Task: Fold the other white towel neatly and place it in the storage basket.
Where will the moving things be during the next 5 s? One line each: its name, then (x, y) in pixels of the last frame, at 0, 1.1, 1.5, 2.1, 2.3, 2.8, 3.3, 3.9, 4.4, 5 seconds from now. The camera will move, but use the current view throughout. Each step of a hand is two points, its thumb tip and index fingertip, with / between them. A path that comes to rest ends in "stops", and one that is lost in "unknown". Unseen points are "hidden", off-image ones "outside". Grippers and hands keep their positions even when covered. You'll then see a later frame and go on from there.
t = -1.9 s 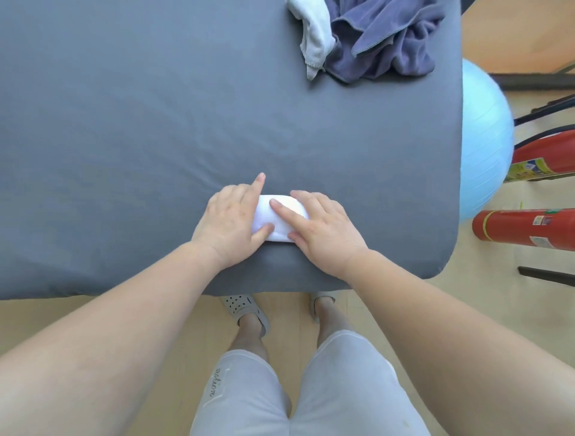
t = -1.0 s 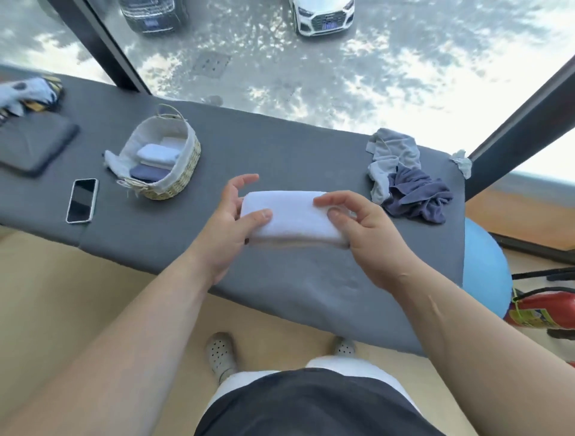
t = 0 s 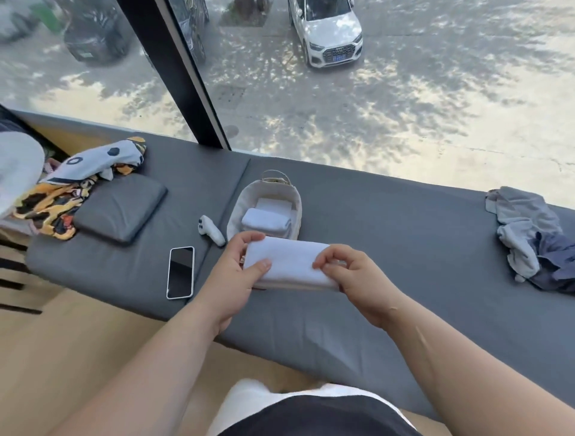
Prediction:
folded white towel: (291, 263) (265, 194) (272, 198) (269, 200) (270, 200) (271, 199) (272, 202) stops
left hand: (268, 261)/(268, 238) (253, 196)/(258, 186) (264, 202)/(268, 192) (253, 234)/(260, 219) (247, 238)/(260, 219) (253, 222)/(259, 222) (263, 222)/(267, 206) (266, 225)/(269, 204) (254, 232)/(254, 214) (262, 279)/(262, 251)
right hand: (325, 269)/(316, 270) (281, 199)/(273, 195) (282, 206)/(277, 203) (271, 218)/(281, 205) (263, 224)/(271, 209) (261, 216)/(270, 209) (266, 224)/(282, 212) (272, 223)/(282, 205) (275, 233)/(286, 214) (305, 286)/(323, 262)

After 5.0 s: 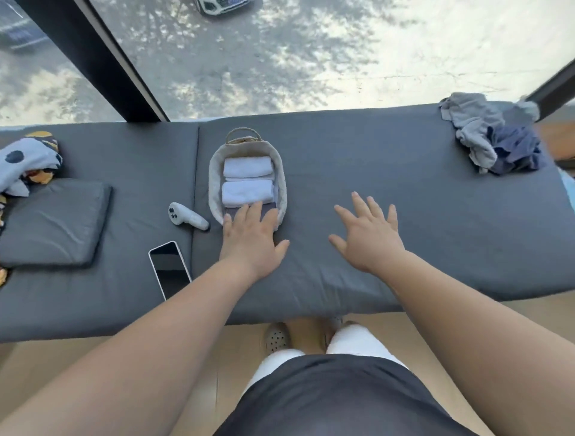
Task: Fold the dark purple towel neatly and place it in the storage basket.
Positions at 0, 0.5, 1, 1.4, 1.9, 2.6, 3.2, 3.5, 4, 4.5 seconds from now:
dark purple towel: (515, 148) (515, 148) (515, 148) (515, 148) (515, 148) outside outside outside outside outside
left hand: (287, 240)/(273, 213) (453, 250)/(430, 220) (562, 219)/(534, 198) outside/(549, 155) (544, 166)/(520, 150) outside outside outside outside outside
right hand: (331, 232)/(339, 204) (529, 256)/(536, 231) outside outside (558, 162)/(548, 155) outside outside outside outside outside

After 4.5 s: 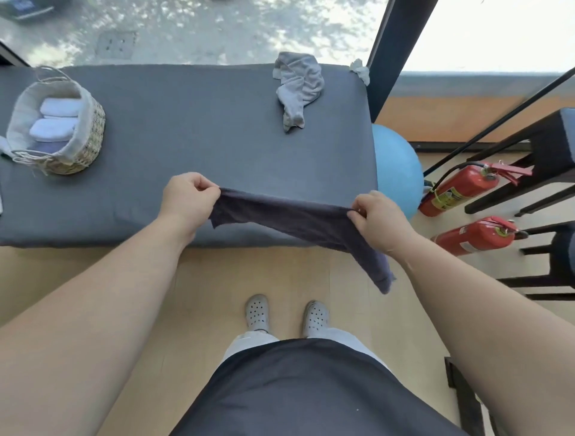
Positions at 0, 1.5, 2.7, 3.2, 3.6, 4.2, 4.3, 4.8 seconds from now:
dark purple towel: (301, 221) (269, 193) (282, 193) (280, 190) (284, 188) (282, 191) (286, 193) (288, 188)
left hand: (210, 194)/(218, 195) (213, 138)/(212, 130) (311, 176)/(301, 155) (311, 176)/(300, 155) (344, 194)/(333, 170) (300, 193)/(289, 175) (280, 192)/(267, 175) (209, 201)/(195, 186)
right hand: (352, 210)/(353, 215) (314, 142)/(315, 146) (368, 144)/(361, 140) (366, 185)/(374, 181) (375, 211)/(375, 204) (298, 184)/(304, 167) (280, 182)/(284, 165) (239, 174)/(246, 157)

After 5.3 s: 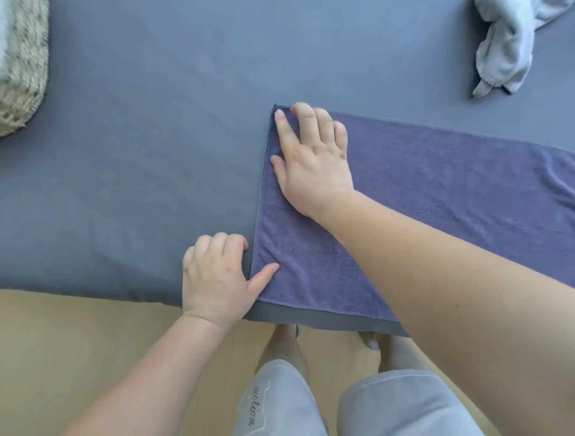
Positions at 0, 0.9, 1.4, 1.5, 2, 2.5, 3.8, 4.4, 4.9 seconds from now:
dark purple towel: (431, 220) (467, 224) (511, 243) (531, 243) (536, 244) (550, 241) (470, 220) (382, 212) (379, 211)
left hand: (273, 262)/(239, 255) (314, 273)/(317, 270) (460, 298)/(450, 303) (496, 306)/(487, 310) (557, 312)/(554, 311) outside (345, 273)/(340, 283) (332, 275)/(322, 285) (411, 301)/(402, 298)
right hand: (277, 156)/(284, 116) (267, 155)/(278, 139) (479, 146)/(458, 128) (530, 153)/(497, 133) outside/(569, 165) outside (354, 173)/(380, 131) (392, 178)/(397, 145) (451, 188)/(449, 163)

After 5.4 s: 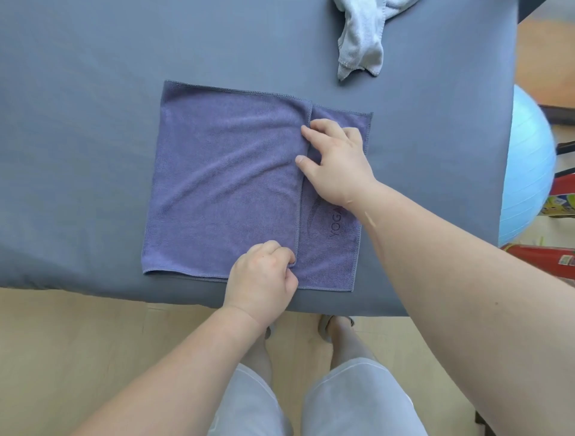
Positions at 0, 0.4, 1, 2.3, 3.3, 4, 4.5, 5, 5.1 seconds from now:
dark purple towel: (256, 187) (253, 185) (274, 191) (290, 193) (288, 195) (297, 172) (292, 197) (294, 210) (296, 211)
left hand: (282, 273)/(288, 269) (269, 273)/(282, 261) (335, 274)/(343, 268) (289, 199)/(282, 171) (258, 106)/(253, 86) (246, 73)/(252, 61) (213, 190)/(225, 188) (203, 242)/(217, 242) (210, 246)/(222, 245)
right hand: (298, 154)/(303, 127) (310, 131)/(304, 110) (366, 169)/(357, 139) (303, 191)/(324, 145) (361, 124)/(367, 106) (376, 85)/(370, 76) (381, 196)/(370, 191) (386, 250)/(372, 250) (385, 252)/(371, 253)

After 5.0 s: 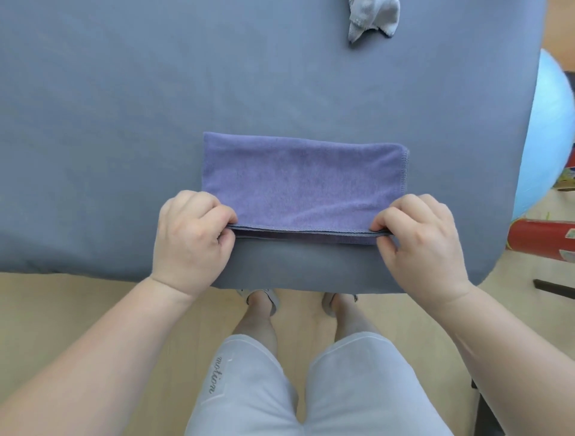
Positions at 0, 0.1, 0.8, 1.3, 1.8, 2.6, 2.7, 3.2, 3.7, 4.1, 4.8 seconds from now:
dark purple towel: (303, 187) (304, 189) (302, 194) (301, 194) (302, 192) (303, 194) (302, 194) (303, 194) (322, 193) (360, 195) (361, 198)
left hand: (208, 222)/(223, 222) (215, 226)/(228, 225) (234, 218)/(229, 228) (276, 193)/(255, 147) (285, 200)/(244, 138) (238, 198)/(201, 155) (237, 196)/(191, 161) (236, 168)/(211, 155) (266, 175)/(264, 138) (377, 188)/(383, 150) (382, 219)/(357, 160)
right hand: (399, 227)/(385, 228) (397, 229)/(382, 230) (365, 232)/(378, 234) (287, 195)/(305, 148) (320, 197)/(364, 140) (270, 198)/(306, 147) (270, 198)/(307, 147) (271, 199)/(308, 149) (293, 183)/(315, 142) (428, 164)/(407, 157) (409, 190)/(419, 191)

